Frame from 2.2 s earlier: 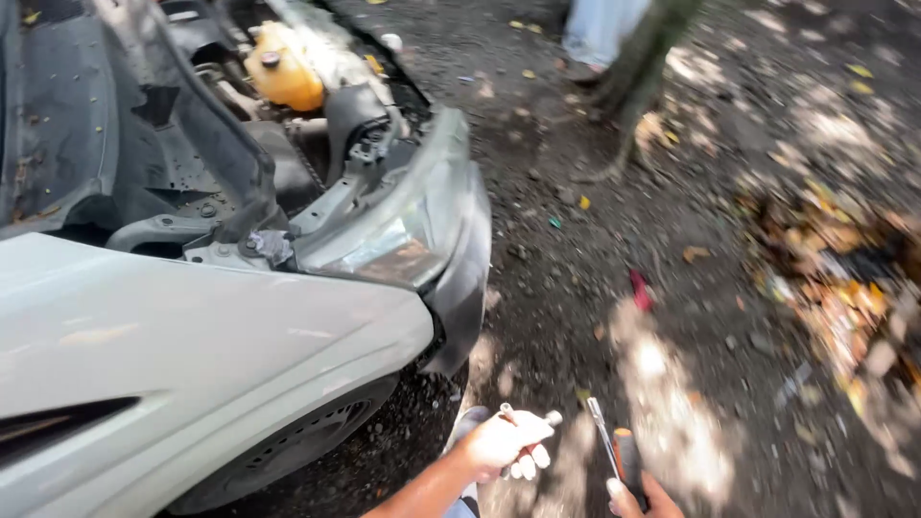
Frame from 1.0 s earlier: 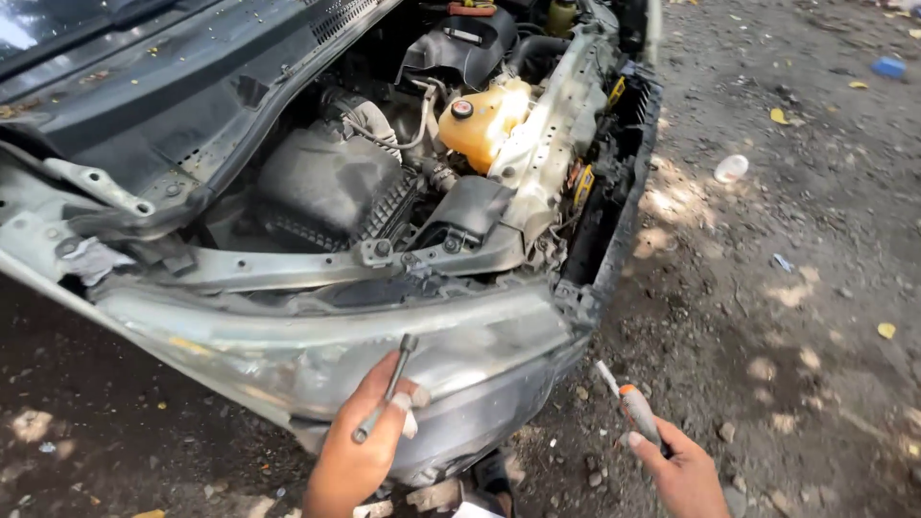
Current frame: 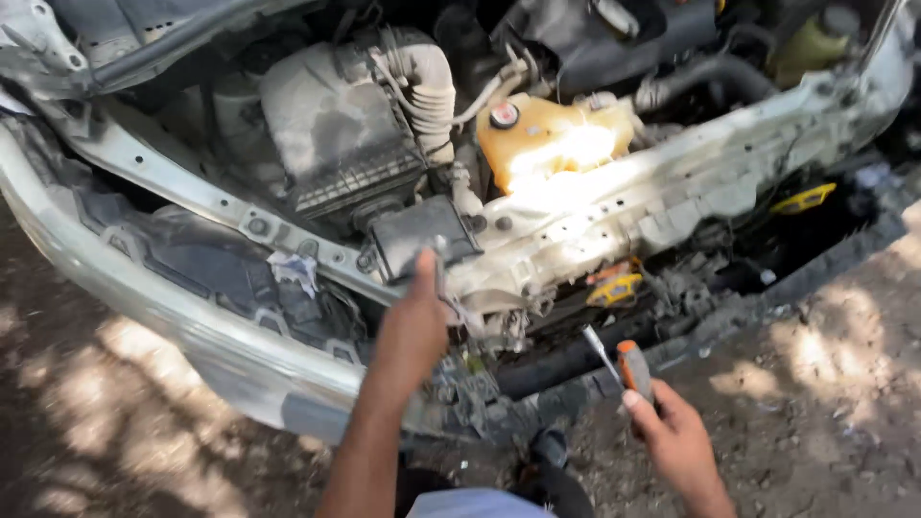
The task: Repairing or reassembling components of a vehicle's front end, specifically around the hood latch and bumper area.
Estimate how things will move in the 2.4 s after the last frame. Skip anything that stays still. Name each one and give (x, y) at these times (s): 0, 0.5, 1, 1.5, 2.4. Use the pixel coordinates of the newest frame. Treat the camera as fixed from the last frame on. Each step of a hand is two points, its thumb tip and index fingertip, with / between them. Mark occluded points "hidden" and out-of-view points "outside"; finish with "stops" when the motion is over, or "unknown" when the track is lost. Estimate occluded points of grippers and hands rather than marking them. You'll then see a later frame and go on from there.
Y-shaped socket wrench: (439, 292) (495, 262) (580, 50) (545, 44) (567, 21)
T-handle socket wrench: (607, 363) (680, 369) (713, 307) (734, 268) (635, 217)
orange and black screwdriver: (635, 374) (708, 387) (744, 319) (765, 278) (615, 48)
left hand: (436, 324)/(427, 259) (493, 275)/(490, 253) (563, 88)/(570, 61) (530, 54)/(535, 41) (531, 210)/(528, 197)
right hand: (622, 404)/(617, 402) (705, 408)/(701, 402) unknown

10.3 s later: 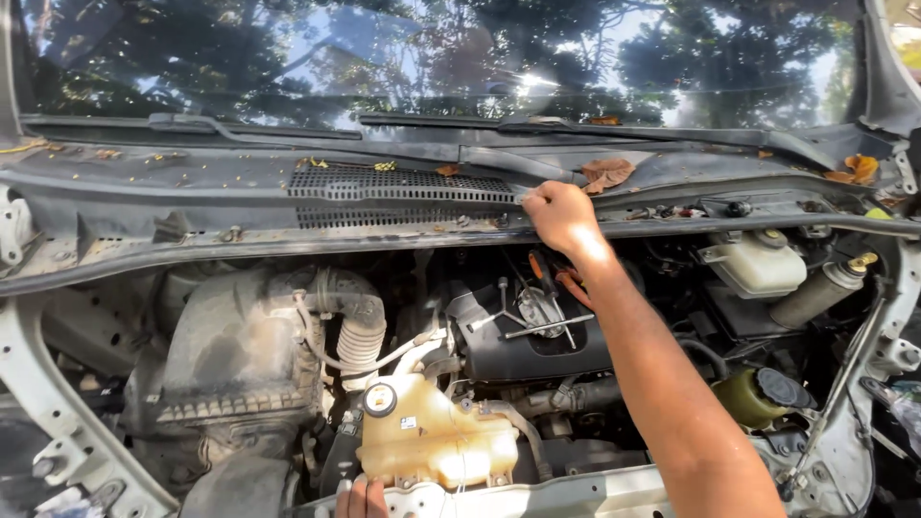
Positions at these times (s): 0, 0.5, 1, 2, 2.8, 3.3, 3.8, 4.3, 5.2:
right hand: (530, 197)/(528, 200) (408, 378)/(418, 384) outside outside outside outside outside outside outside

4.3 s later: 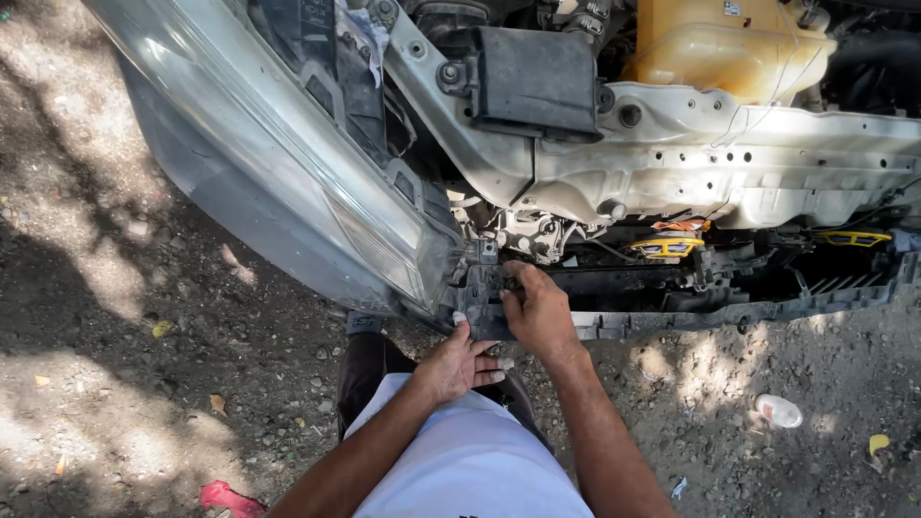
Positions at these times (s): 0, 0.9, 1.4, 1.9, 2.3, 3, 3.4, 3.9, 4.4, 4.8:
left hand: (460, 318)/(491, 330) (463, 319)/(496, 338) (464, 320)/(493, 336) (446, 321)/(486, 342) (440, 323)/(477, 337) (434, 329)/(461, 324) (442, 320)/(467, 320) (450, 322)/(474, 327) stops
right hand: (505, 292)/(508, 271) (488, 288)/(497, 273) (495, 291)/(496, 276) (488, 296)/(503, 284) (498, 303)/(501, 291) (486, 314)/(487, 295) (480, 300)/(482, 290) (473, 303)/(480, 291) (468, 304)/(476, 291) (477, 309)/(473, 296)

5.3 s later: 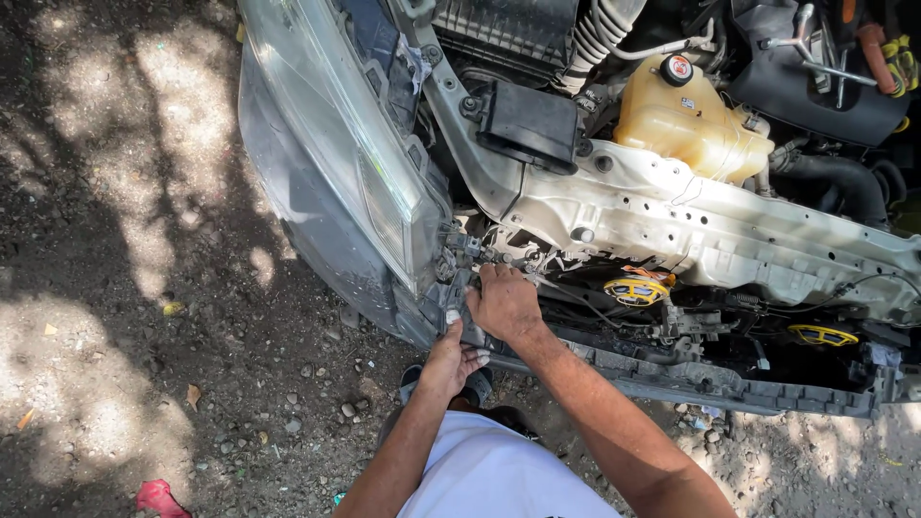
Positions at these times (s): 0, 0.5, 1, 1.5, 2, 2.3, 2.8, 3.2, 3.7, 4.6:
left hand: (457, 316)/(475, 330) (455, 317)/(474, 330) (457, 316)/(475, 328) (450, 318)/(469, 329) (495, 363)/(494, 363) (665, 358)/(645, 316) (649, 333)/(633, 303) (651, 335)/(627, 313) (649, 329)/(634, 301) (650, 335)/(638, 298)
right hand: (472, 286)/(486, 278) (476, 290)/(489, 280) (478, 290)/(484, 279) (475, 290)/(477, 278) (617, 368)/(623, 360) (777, 367)/(781, 372) (721, 335)/(692, 319) (713, 326)/(706, 320) (730, 330)/(710, 325) (671, 341)/(691, 345)

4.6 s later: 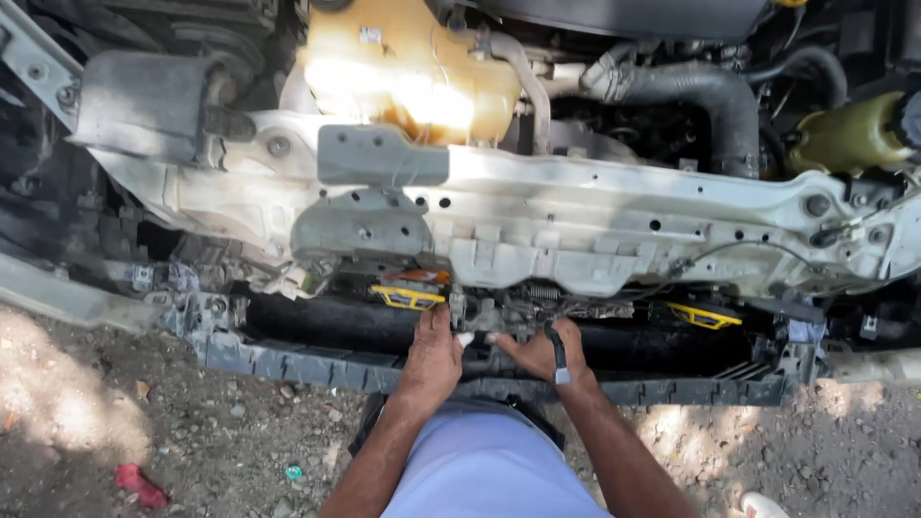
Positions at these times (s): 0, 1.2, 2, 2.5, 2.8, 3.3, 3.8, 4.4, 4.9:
left hand: (458, 340)/(441, 299) (441, 340)/(414, 324) (495, 336)/(474, 332) (492, 332)/(477, 346) (492, 333)/(478, 347) (491, 338)/(477, 349) (454, 344)/(427, 354) (445, 326)/(414, 321) (449, 336)/(403, 319)
right hand: (492, 341)/(531, 337) (519, 333)/(529, 328) (518, 289)/(489, 292) (512, 289)/(489, 299) (517, 297)/(498, 302) (522, 295)/(499, 306) (530, 291)/(513, 300) (536, 297)/(526, 293) (537, 293)/(530, 284)

